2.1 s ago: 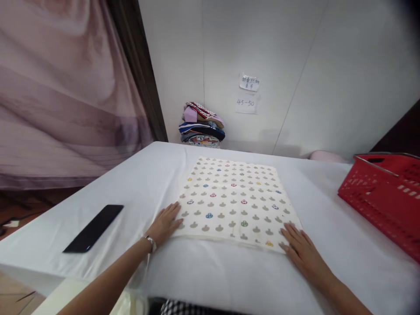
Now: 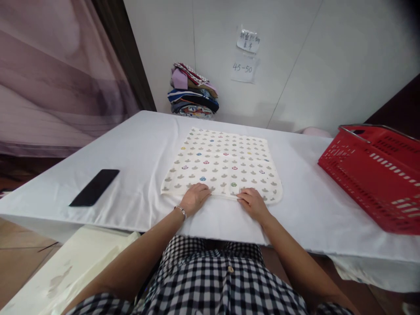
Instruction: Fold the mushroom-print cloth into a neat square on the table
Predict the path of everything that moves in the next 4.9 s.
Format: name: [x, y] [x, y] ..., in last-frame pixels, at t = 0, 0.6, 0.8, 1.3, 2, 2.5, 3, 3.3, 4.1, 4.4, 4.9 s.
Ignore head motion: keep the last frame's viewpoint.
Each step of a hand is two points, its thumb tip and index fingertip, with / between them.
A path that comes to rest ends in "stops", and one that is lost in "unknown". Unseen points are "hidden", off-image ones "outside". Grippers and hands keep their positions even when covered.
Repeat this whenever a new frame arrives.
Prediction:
left hand: [210, 194]/[211, 194] [208, 197]/[211, 193] [197, 195]/[200, 193] [159, 197]/[159, 192] [157, 190]/[157, 186] [158, 189]/[156, 188] [157, 187]/[156, 188] [163, 194]/[166, 186] [160, 196]/[172, 190] [174, 193]/[181, 183] [185, 181]/[183, 172]
right hand: [240, 198]/[236, 197] [240, 201]/[237, 197] [243, 203]/[238, 198] [268, 210]/[264, 201] [270, 206]/[265, 199] [273, 203]/[268, 197] [277, 201]/[270, 196] [276, 202]/[267, 197] [277, 205]/[267, 203] [264, 207]/[256, 198] [253, 204]/[249, 191]

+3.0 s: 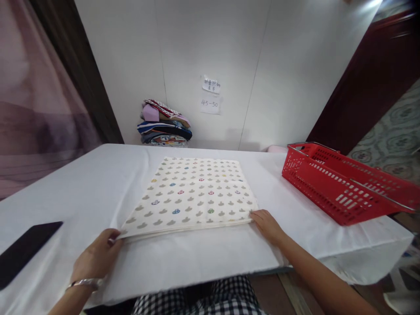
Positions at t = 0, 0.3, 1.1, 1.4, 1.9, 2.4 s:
left hand: [120, 235]/[118, 237] [127, 242]/[132, 232] [124, 246]/[141, 234] [143, 237]/[153, 223] [158, 219]/[156, 209] unknown
right hand: [256, 219]/[249, 216] [255, 221]/[247, 218] [257, 224]/[248, 224] [245, 229]/[236, 221] [233, 229]/[228, 215] [233, 204]/[233, 195]

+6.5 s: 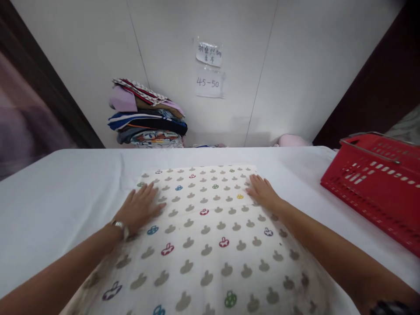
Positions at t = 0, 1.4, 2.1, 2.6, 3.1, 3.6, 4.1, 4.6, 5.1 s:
left hand: [160, 204]/[156, 188] outside outside outside outside outside outside outside outside
right hand: [247, 189]/[249, 178] outside/[291, 296] [314, 313]/[286, 285] outside/[285, 283] [314, 312]/[282, 282] outside/[269, 293] [315, 307]/[287, 285] [309, 303]/[287, 284] outside/[300, 307]

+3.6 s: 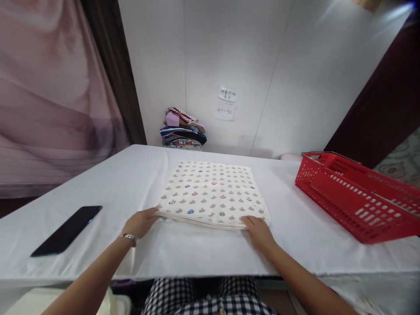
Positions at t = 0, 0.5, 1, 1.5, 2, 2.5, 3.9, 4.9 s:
cream mushroom-print cloth: [214, 190] [213, 190] [213, 190] [212, 194] [212, 220] [209, 203] [214, 205] [214, 207]
left hand: [158, 213]/[159, 212] [156, 217]/[158, 215] [156, 218]/[158, 215] [153, 228]/[156, 227] unknown
right hand: [254, 229]/[241, 219] [264, 227]/[252, 218] [261, 226]/[252, 219] [267, 231]/[256, 226] [283, 250]/[277, 251] [251, 181]/[250, 181] [247, 179]/[247, 180] [251, 179]/[252, 183]

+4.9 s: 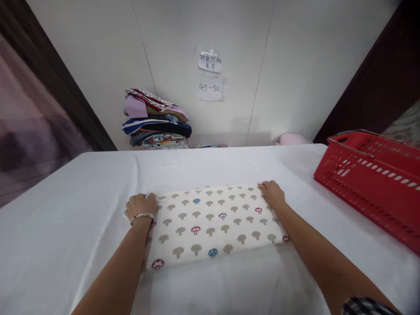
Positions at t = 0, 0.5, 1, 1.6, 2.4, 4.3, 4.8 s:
right hand: [261, 185]/[262, 187] [260, 184]/[264, 189] [260, 184]/[264, 189] [260, 187]/[265, 189] [256, 179]/[259, 179] [286, 206]/[284, 199] [252, 228]/[249, 211]

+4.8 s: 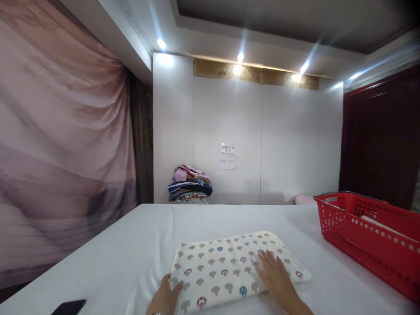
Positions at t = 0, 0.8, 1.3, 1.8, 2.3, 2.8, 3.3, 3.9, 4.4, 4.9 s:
cream mushroom-print cloth: [235, 265] [236, 266] [236, 270] [238, 266] [236, 268] [236, 266] [237, 266] [231, 270] [228, 270] [227, 273]
left hand: [177, 280]/[170, 275] [177, 280]/[169, 281] [174, 295]/[168, 307] [176, 302]/[172, 307] [181, 307]/outside [177, 299]/outside [177, 295]/[175, 311] [181, 272]/[176, 282] [182, 271]/[176, 279] [181, 270]/[175, 272]
right hand: [260, 270]/[258, 257] [259, 282]/[256, 267] [262, 282]/[259, 268] [265, 283]/[261, 270] [261, 285]/[258, 272] outside/[221, 293] outside/[207, 302] [241, 303]/[235, 287] [295, 254]/[296, 252] [277, 244]/[284, 246]

